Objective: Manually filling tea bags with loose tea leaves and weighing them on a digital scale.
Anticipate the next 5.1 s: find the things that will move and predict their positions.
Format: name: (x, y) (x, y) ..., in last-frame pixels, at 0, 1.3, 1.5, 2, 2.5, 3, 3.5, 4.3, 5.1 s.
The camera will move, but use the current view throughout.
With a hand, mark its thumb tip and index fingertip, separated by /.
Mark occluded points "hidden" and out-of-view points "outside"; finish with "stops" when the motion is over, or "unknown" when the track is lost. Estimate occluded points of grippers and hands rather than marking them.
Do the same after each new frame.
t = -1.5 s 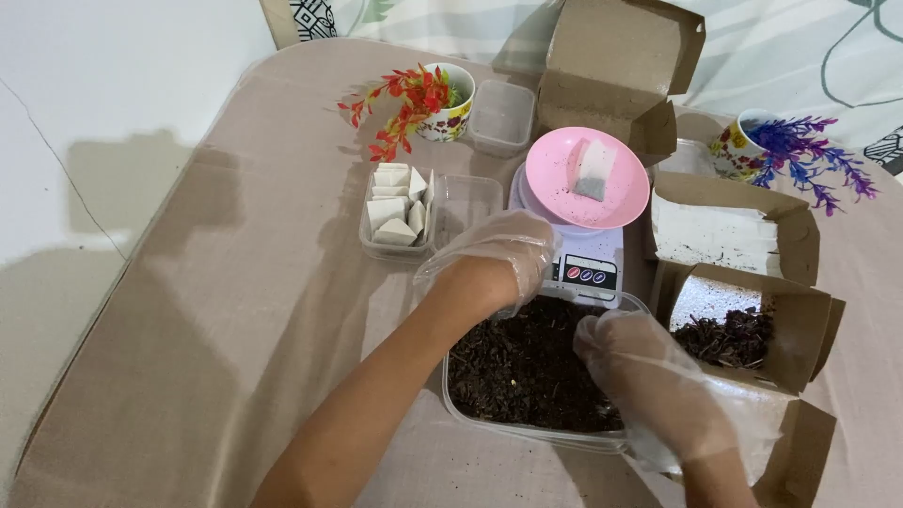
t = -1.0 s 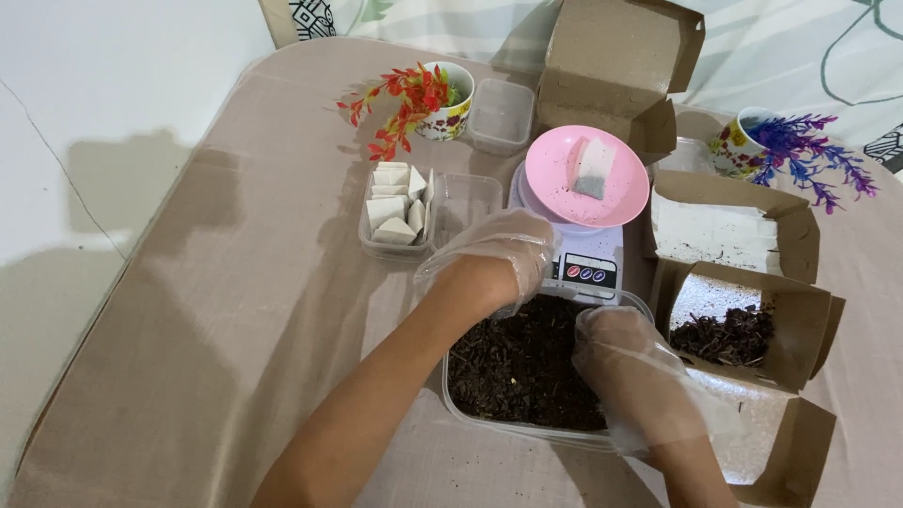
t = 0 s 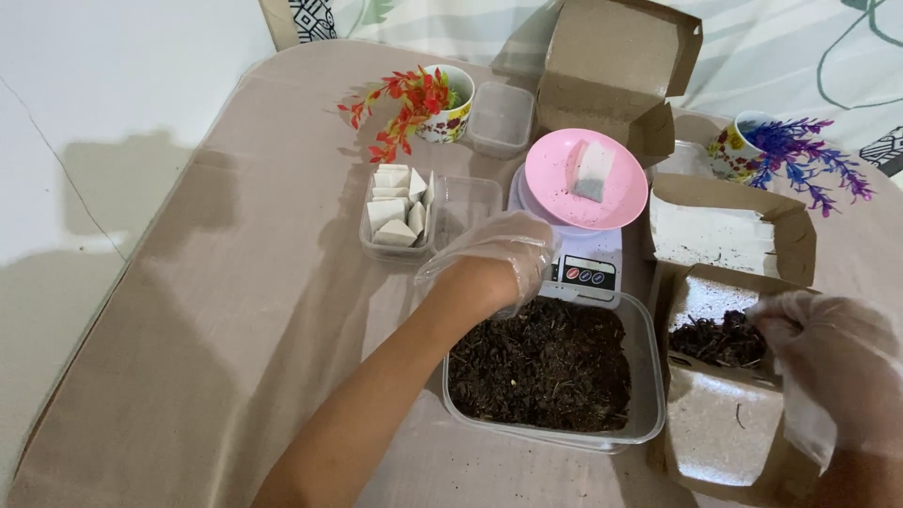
dark loose tea leaves: (538, 367) (538, 367) (538, 367) (531, 366) (535, 368) (529, 363) (514, 365) (537, 366) (535, 366)
right hand: (757, 317)/(749, 319) (619, 344)/(597, 351) (600, 354)/(564, 335) (580, 331)/(556, 334) (596, 365)/(570, 373) (566, 380)/(558, 407) (546, 362)/(550, 371) (612, 330)/(605, 320) (595, 378)/(577, 312)

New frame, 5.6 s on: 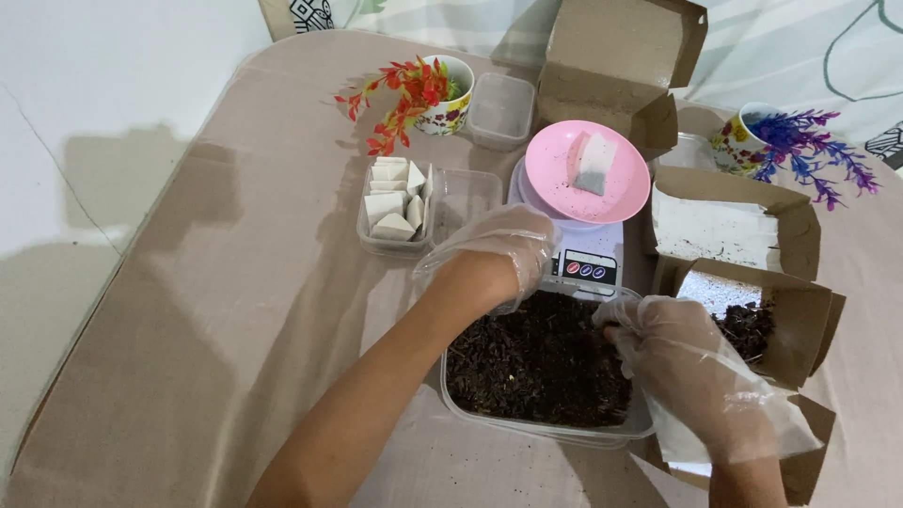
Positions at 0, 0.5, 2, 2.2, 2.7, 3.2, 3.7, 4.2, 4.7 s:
right hand: (610, 334)/(625, 347) (612, 338)/(583, 331) (763, 305)/(738, 295) (713, 310)/(703, 290) (550, 324)/(547, 334) (581, 335)/(557, 298) (561, 321)/(522, 312) (580, 334)/(534, 324) (593, 357)/(561, 319)

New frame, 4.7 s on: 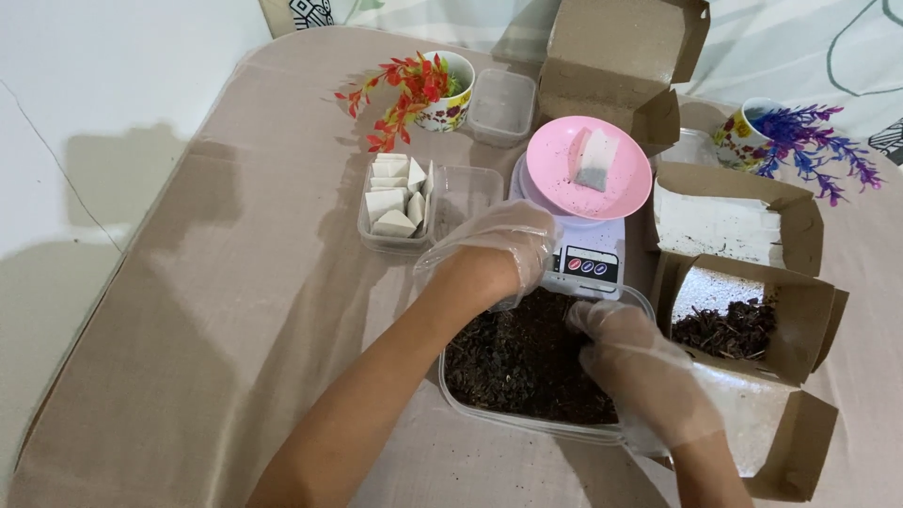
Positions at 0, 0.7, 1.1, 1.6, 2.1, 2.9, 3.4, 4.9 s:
left hand: (518, 260)/(525, 269) (519, 259)/(526, 267) (512, 258)/(523, 270) (515, 258)/(522, 271) (540, 257)/(534, 260) (517, 259)/(524, 264) (515, 259)/(525, 269) (524, 264)/(529, 272)
right hand: (594, 354)/(562, 317) (571, 364)/(541, 323) (597, 341)/(573, 331) (619, 329)/(579, 304) (569, 326)/(561, 316) (622, 369)/(592, 362) (624, 396)/(608, 406) (593, 340)/(569, 339)

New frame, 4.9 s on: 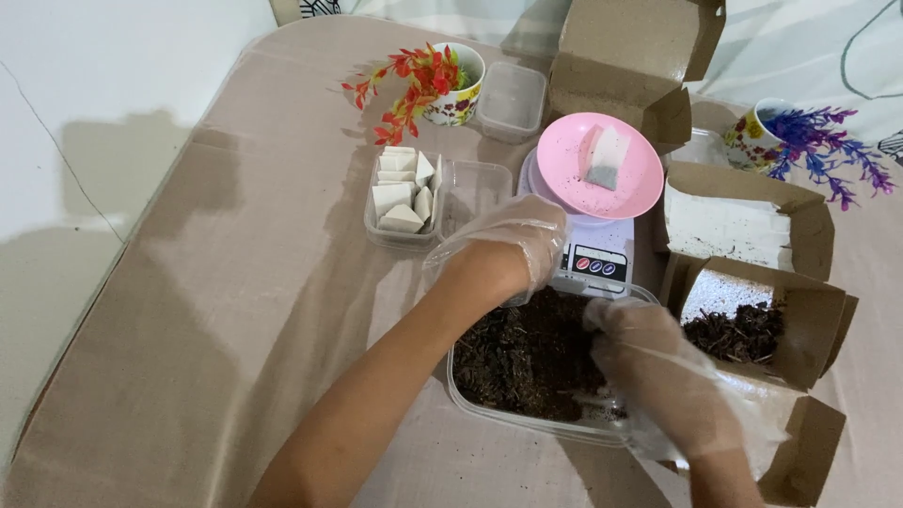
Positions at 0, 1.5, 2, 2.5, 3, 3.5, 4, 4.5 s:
right hand: (603, 340)/(578, 338) (617, 361)/(566, 346) (591, 328)/(563, 314) (575, 326)/(573, 337) (580, 377)/(573, 303) (612, 342)/(592, 337) (602, 376)/(575, 318) (608, 353)/(617, 374)

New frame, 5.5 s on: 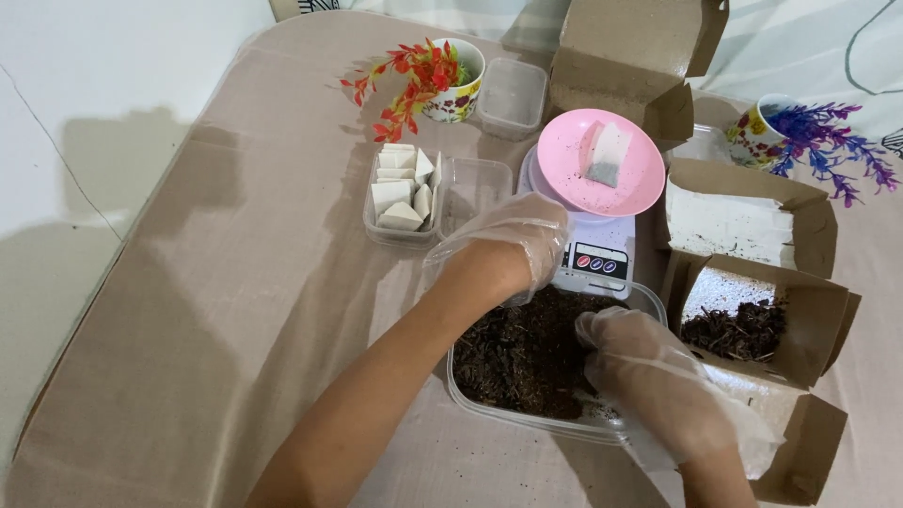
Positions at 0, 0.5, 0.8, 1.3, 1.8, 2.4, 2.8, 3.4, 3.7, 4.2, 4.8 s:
left hand: (531, 258)/(538, 266) (527, 251)/(535, 266) (530, 252)/(536, 267) (566, 248)/(549, 259) (533, 262)/(539, 271) (530, 256)/(535, 270) (530, 260)/(537, 270) (530, 258)/(540, 268) (528, 256)/(535, 270) (531, 261)/(538, 275) (549, 271)/(542, 262)
right hand: (609, 362)/(583, 338) (608, 344)/(632, 364) (609, 342)/(586, 338) (571, 319)/(564, 315) (600, 327)/(574, 316) (617, 343)/(596, 306) (615, 339)/(589, 337) (607, 336)/(578, 330) (621, 344)/(605, 354) (603, 362)/(579, 372) (573, 325)/(549, 310)

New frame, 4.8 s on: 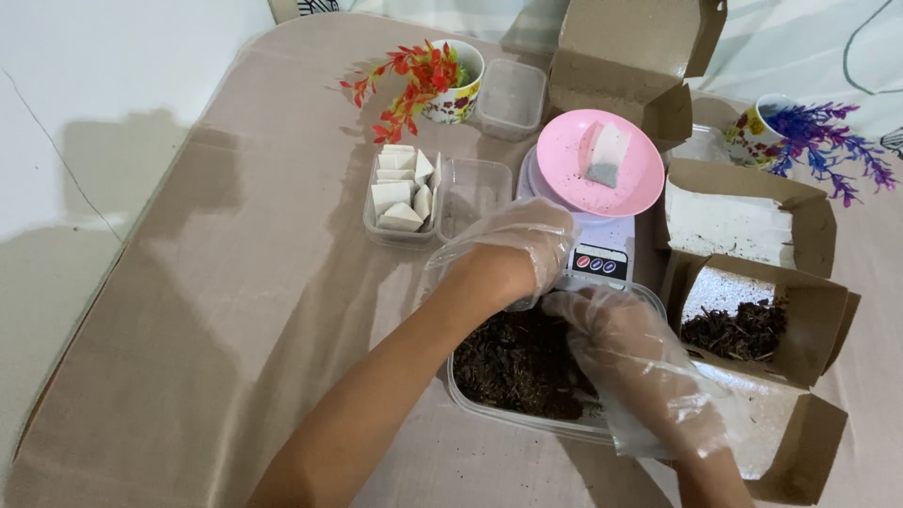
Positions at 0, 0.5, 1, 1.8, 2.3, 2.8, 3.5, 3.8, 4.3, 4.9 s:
left hand: (552, 269)/(545, 261) (536, 257)/(541, 264) (540, 258)/(544, 267) (537, 262)/(541, 269) (540, 258)/(542, 266) (536, 261)/(543, 266) (535, 258)/(541, 265) (532, 260)/(537, 268) (536, 261)/(541, 268) (540, 263)/(546, 265)
right hand: (577, 323)/(552, 308) (570, 315)/(545, 305) (600, 327)/(564, 318) (596, 337)/(584, 352) (634, 370)/(582, 323) (601, 352)/(573, 341) (599, 349)/(577, 328) (597, 356)/(573, 333) (551, 357)/(526, 313) (576, 348)/(544, 311)

